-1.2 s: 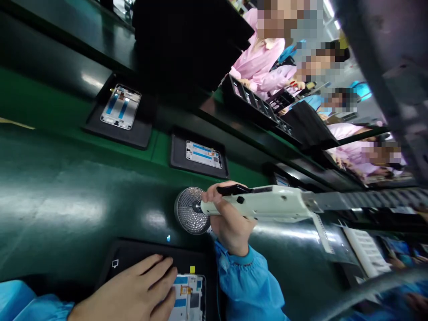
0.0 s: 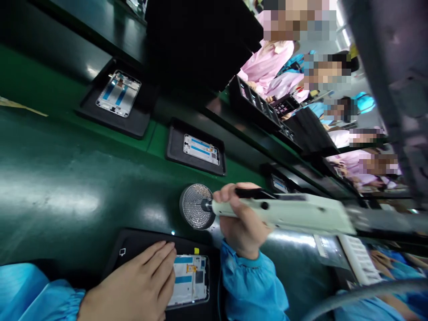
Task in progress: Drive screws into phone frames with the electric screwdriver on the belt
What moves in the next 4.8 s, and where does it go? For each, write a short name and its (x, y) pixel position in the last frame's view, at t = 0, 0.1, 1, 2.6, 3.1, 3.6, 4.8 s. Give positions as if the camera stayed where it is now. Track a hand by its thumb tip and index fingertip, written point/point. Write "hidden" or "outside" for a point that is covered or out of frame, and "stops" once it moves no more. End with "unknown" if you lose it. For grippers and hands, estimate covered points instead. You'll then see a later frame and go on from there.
white electric screwdriver: (284, 213) (325, 240) (270, 287) (358, 295) outside hidden (270, 297)
left hand: (174, 303)/(176, 266) (174, 304)/(177, 263) (171, 301)/(176, 272) (168, 303)/(175, 282) unknown
right hand: (235, 196)/(241, 186) (258, 216)/(267, 204) (211, 262)/(218, 248) (341, 279)/(354, 264) outside/(359, 281) unknown

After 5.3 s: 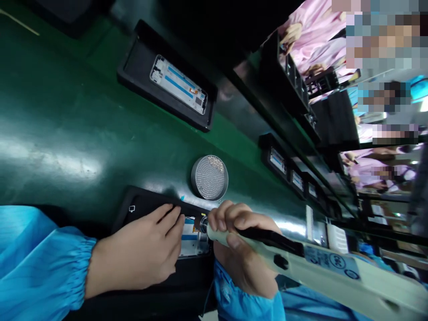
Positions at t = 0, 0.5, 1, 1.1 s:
white electric screwdriver: (308, 263) outside outside outside
phone frame with blue strips: (186, 236) (213, 266) (217, 285) (217, 285)
left hand: (176, 261)/(183, 233) (187, 281)/(208, 262) (199, 309)/(205, 285) (198, 305)/(207, 284)
right hand: (227, 235)/(237, 228) (394, 262)/outside outside outside

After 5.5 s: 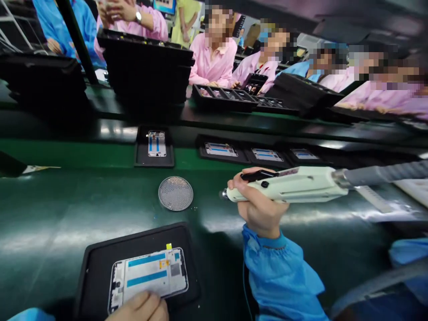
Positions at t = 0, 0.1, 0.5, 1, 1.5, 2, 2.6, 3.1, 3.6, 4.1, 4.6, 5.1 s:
white electric screwdriver: (286, 185) (273, 185) (200, 172) (185, 172) (193, 175) (172, 216) (172, 219) (186, 216) (292, 201) (320, 200) (323, 198) (327, 193)
phone frame with blue strips: hidden (149, 275) (163, 255) (163, 255) (163, 255) (163, 255) (163, 255) (163, 255) (174, 287) stops
right hand: (238, 182)/(247, 174) (229, 184)/(238, 175) (175, 177)/(180, 170) (166, 177)/(170, 171) (174, 180)/(176, 170) (161, 224)/(158, 211) (160, 225)/(160, 219) (171, 221)/(170, 206) (258, 193)/(265, 179) (266, 187)/(276, 185) (261, 189)/(275, 181) (259, 186)/(272, 178)

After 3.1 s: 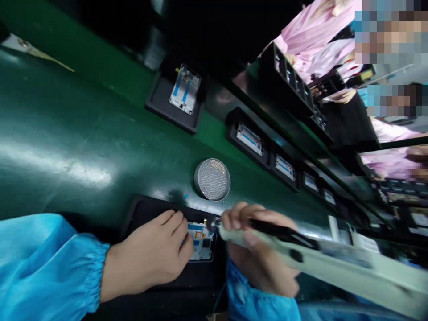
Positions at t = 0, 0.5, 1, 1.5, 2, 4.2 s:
white electric screwdriver: (321, 260) outside outside outside outside hidden
black tray: (175, 245) (175, 245) (175, 245) (175, 245) (175, 245) (125, 45)
phone frame with blue strips: (193, 243) (214, 293) (213, 294) (216, 295) (223, 301) (143, 28)
left hand: (182, 251)/(191, 233) (187, 307)/(205, 292) (186, 304)/(203, 286) (185, 302)/(205, 285) (188, 293)/(213, 283) (161, 71)/(155, 60)
right hand: (249, 232)/(264, 218) outside outside outside (424, 253)/outside unknown

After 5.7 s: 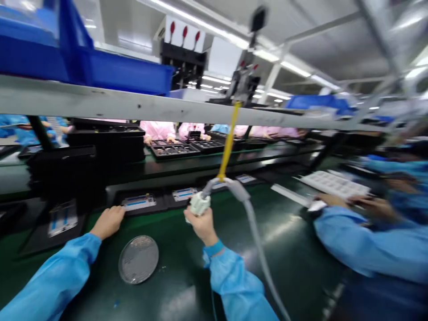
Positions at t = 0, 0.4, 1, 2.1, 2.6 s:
white electric screwdriver: (199, 203) (198, 195) (212, 212) (180, 225) (201, 277)
black tray: (140, 203) (142, 245) outside stops
phone frame with blue strips: (139, 202) (137, 246) outside outside outside
right hand: (183, 205)/(187, 204) (190, 197)/(189, 195) (172, 221)/(178, 212) (131, 240)/(135, 234) (126, 293)/(124, 278)

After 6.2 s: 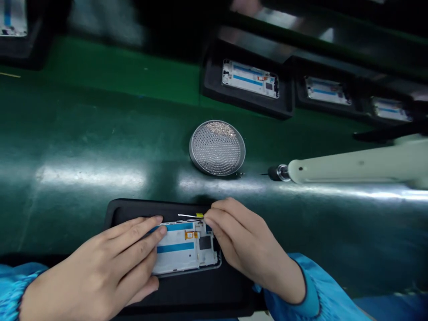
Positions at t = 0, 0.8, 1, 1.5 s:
left hand: (155, 273)/(157, 256) (155, 275)/(162, 261) (162, 262)/(174, 238) (175, 257)/(178, 227)
right hand: (214, 220)/(204, 218) (214, 237)/(200, 226) (210, 236)/(198, 225) (200, 215)/(207, 225)

